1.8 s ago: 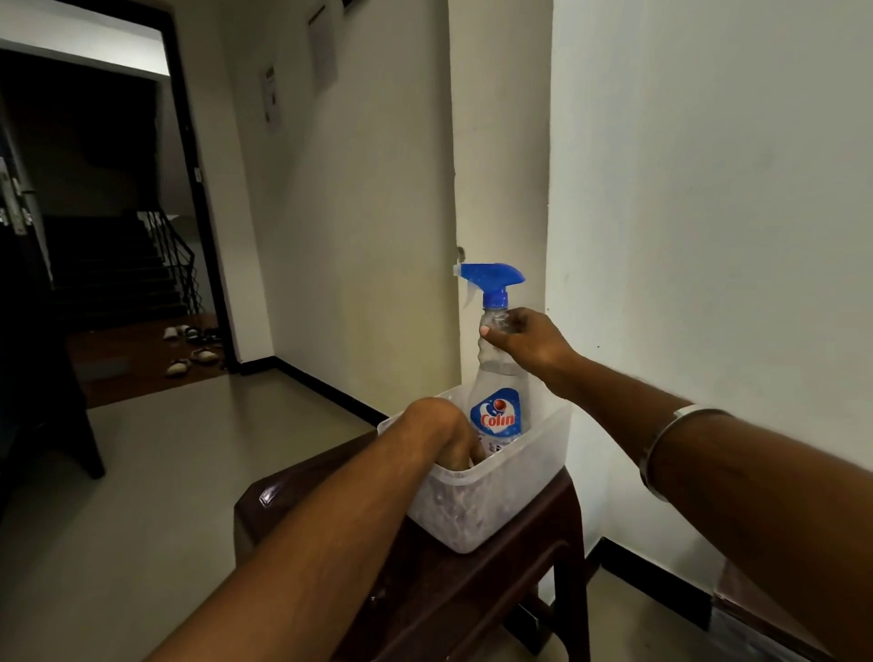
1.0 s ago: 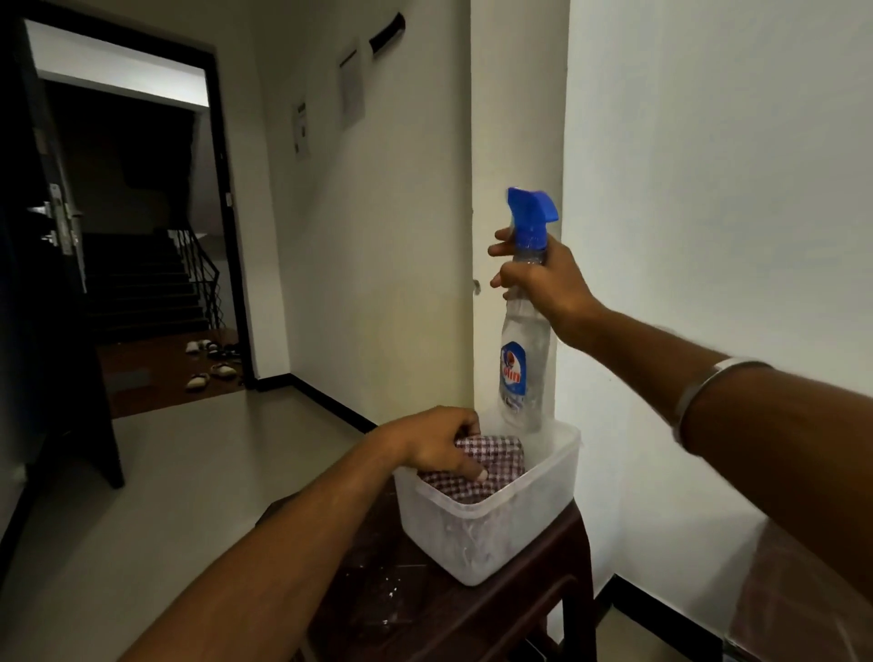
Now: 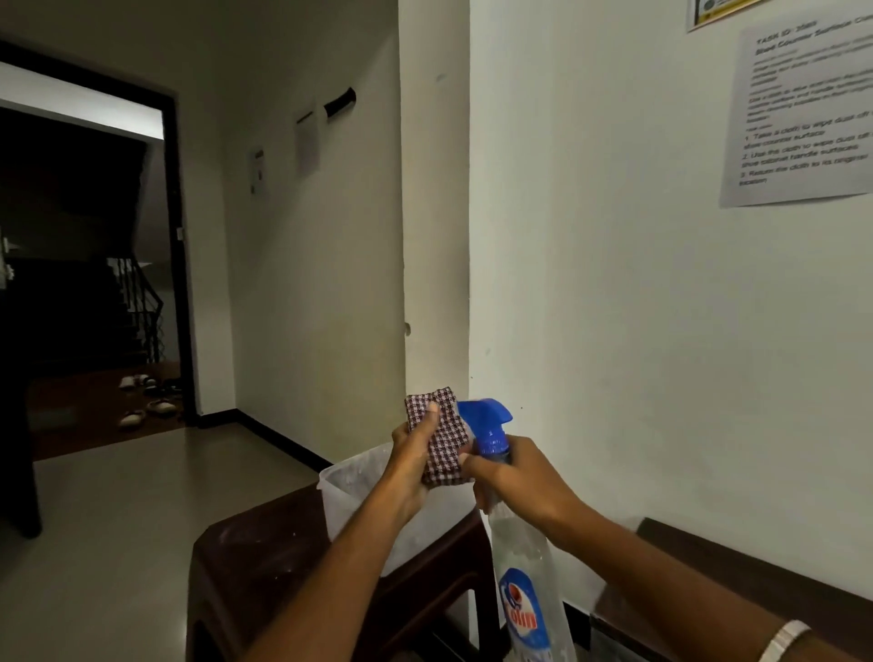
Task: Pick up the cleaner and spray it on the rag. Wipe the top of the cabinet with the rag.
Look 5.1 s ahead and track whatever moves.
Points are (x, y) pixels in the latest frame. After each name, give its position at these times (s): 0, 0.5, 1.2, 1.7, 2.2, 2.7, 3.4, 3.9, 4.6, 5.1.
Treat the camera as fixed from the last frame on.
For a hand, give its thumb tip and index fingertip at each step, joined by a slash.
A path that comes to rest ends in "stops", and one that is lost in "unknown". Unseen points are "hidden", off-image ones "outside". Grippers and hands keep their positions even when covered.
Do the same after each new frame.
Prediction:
clear spray bottle with blue trigger: (516, 546) (548, 585) (586, 596) (609, 624) outside (647, 654) (468, 368) (428, 419) (437, 426) hidden
maroon and white checkered rag: (439, 435) (488, 502) (491, 470) (493, 456) (504, 452) (498, 449) (381, 446) (376, 449) (379, 439) hidden
left hand: (435, 407)/(437, 420) (454, 461)/(510, 475) (465, 439)/(489, 442) (460, 428)/(476, 417) (473, 425)/(491, 418) (468, 420)/(484, 412) (360, 415)/(369, 409) (347, 420)/(351, 415) (346, 416)/(355, 413) unknown
right hand: (462, 454)/(464, 470) (490, 488)/(490, 493) (516, 489)/(522, 502) (533, 508)/(542, 518) (526, 548)/(535, 550) (567, 547)/(570, 545) (439, 295)/(441, 300) (397, 375)/(401, 370) (423, 400)/(454, 375) unknown

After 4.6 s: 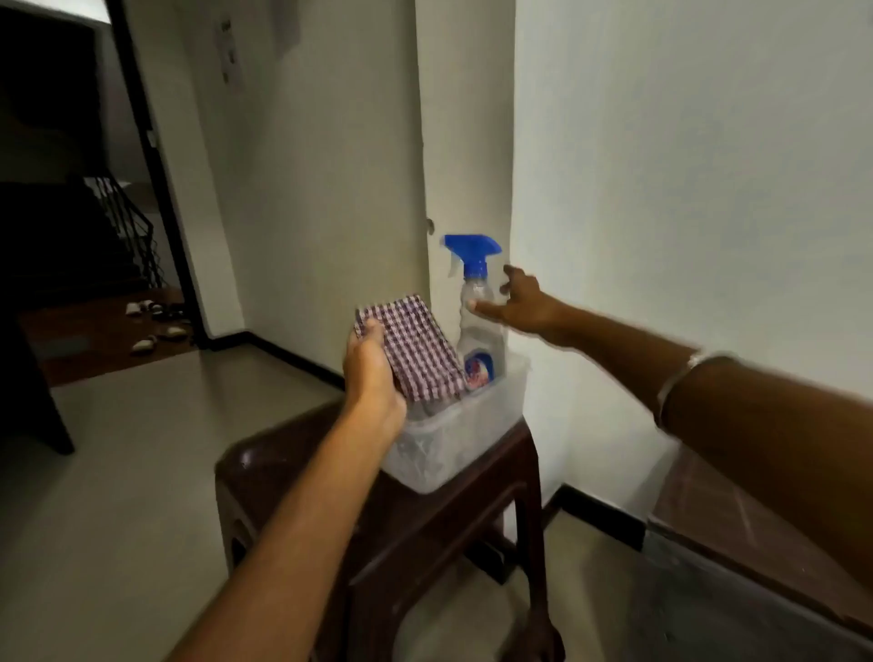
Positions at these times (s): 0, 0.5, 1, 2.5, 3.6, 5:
maroon and white checkered rag: (416, 349) hidden hidden outside outside outside

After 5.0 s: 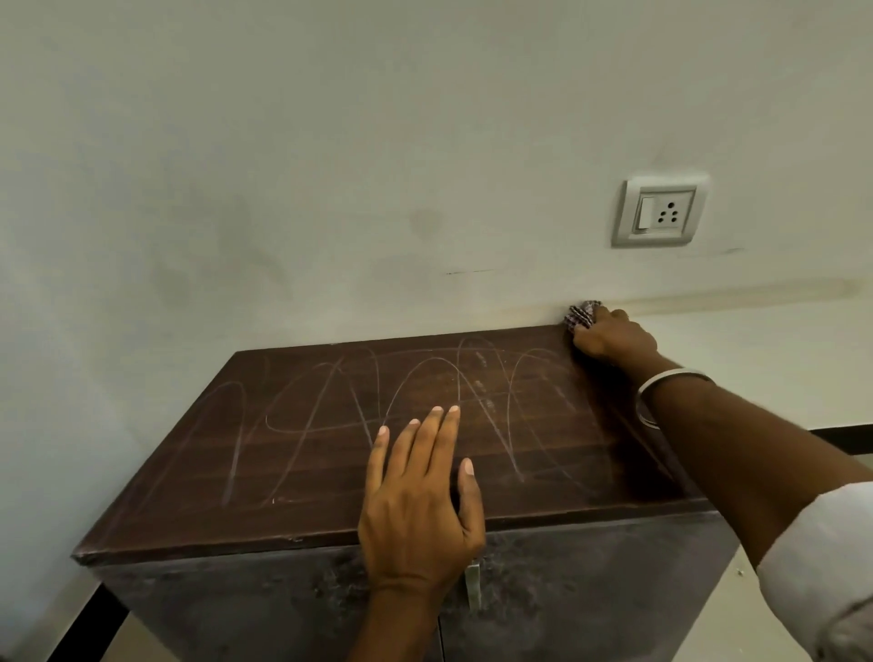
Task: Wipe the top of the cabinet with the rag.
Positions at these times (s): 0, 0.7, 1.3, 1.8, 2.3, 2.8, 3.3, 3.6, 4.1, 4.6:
maroon and white checkered rag: (584, 317) (580, 333) (584, 344) (623, 359) (651, 382) (609, 408) (662, 414) (664, 427) (617, 434) (624, 432)
left hand: (464, 462)/(453, 412) (464, 465)/(453, 413) (463, 465)/(451, 413) (462, 466)/(447, 407) (449, 468)/(424, 399) (448, 469)/(422, 400) (449, 467)/(422, 400) (445, 466)/(421, 401) (391, 466)/(366, 402) (390, 465)/(365, 405)
right hand: (574, 329)/(597, 311) (574, 342)/(581, 317) (585, 355)/(586, 327) (623, 370)/(626, 340) (650, 396)/(652, 362) (608, 425)/(609, 382) (658, 433)/(666, 391) (666, 449)/(673, 401) (601, 457)/(616, 410) (620, 452)/(630, 405)

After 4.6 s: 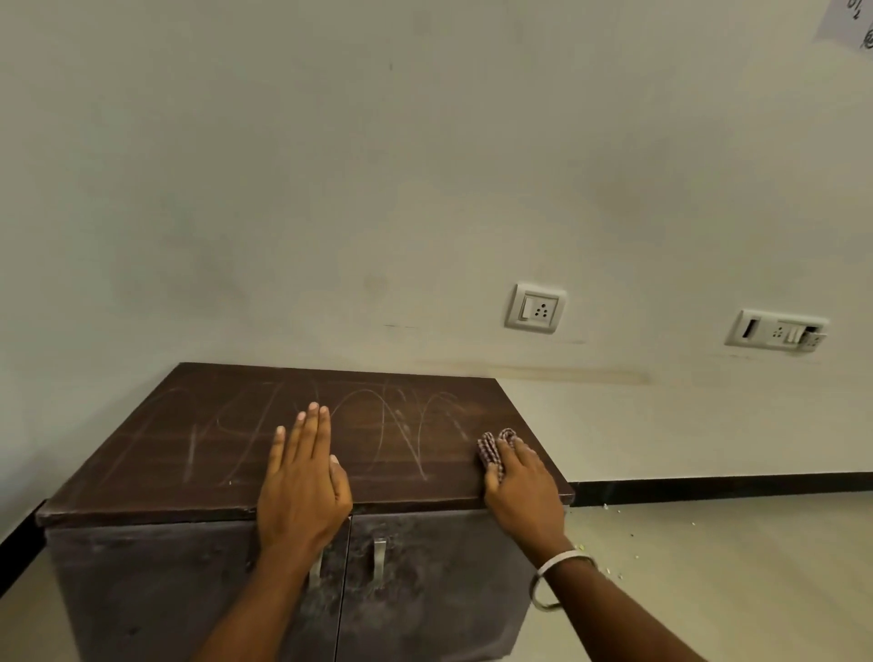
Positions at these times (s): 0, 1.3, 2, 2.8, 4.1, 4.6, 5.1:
maroon and white checkered rag: (494, 449) (425, 420) (424, 406) (421, 396) (440, 379) (447, 376) (382, 371)
right hand: (490, 461)/(500, 433) (423, 433)/(428, 406) (421, 419)/(427, 396) (418, 408)/(424, 387) (436, 389)/(443, 372) (442, 386)/(450, 371) (378, 378)/(385, 362)

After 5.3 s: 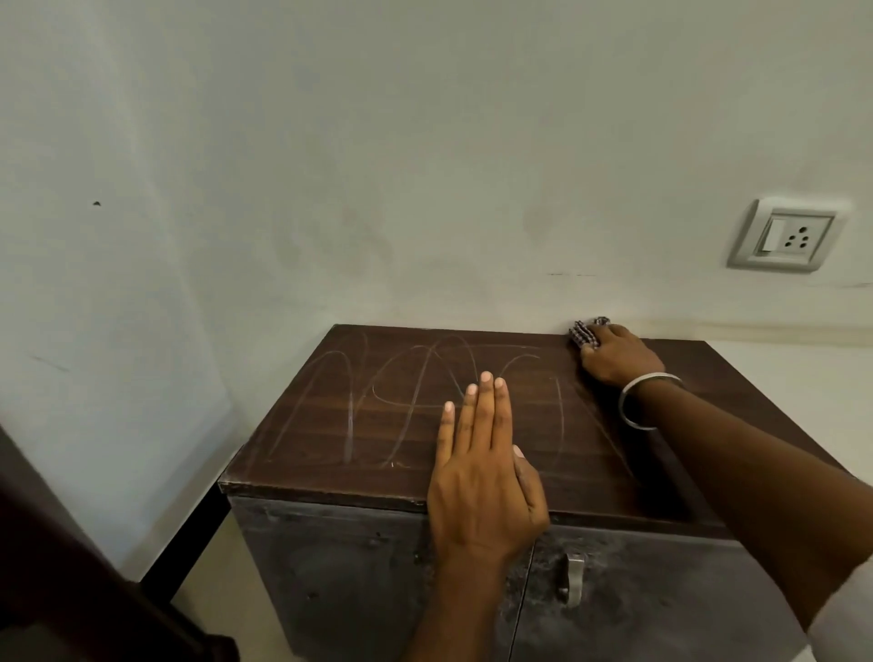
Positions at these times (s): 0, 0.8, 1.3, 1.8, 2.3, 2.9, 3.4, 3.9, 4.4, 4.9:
maroon and white checkered rag: (587, 333) (620, 351) (614, 363) (557, 385) (626, 396) (720, 430) (607, 440) (693, 447) (482, 433) (576, 431)
left hand: (519, 448)/(498, 382) (518, 449)/(496, 386) (516, 451)/(493, 387) (515, 451)/(491, 387) (516, 450)/(491, 388) (511, 450)/(486, 390) (511, 452)/(488, 389) (427, 446)/(407, 388) (396, 437)/(377, 382) (398, 436)/(379, 381)
right hand: (583, 343)/(590, 324) (618, 360)/(625, 338) (614, 379)/(618, 351) (552, 401)/(560, 368) (618, 414)/(626, 382) (714, 454)/(723, 413) (606, 463)/(610, 416) (680, 471)/(690, 428) (451, 458)/(472, 410) (557, 454)/(572, 411)

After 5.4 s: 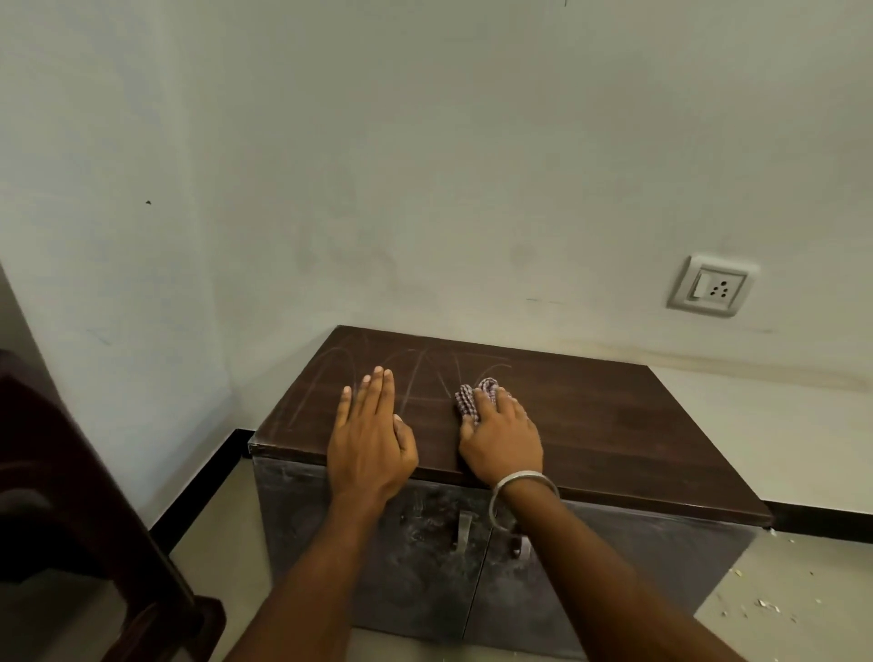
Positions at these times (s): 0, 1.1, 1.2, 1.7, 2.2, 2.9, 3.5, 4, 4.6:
maroon and white checkered rag: (472, 399) (538, 381) (524, 376) (488, 366) (477, 354) (521, 350) (501, 345) (459, 338) (457, 339)
right hand: (465, 415)/(478, 386) (533, 393)/(543, 372) (516, 388)/(528, 369) (483, 377)/(495, 354) (473, 365)/(482, 346) (516, 361)/(524, 344) (498, 355)/(507, 337) (452, 349)/(464, 332) (451, 346)/(462, 330)

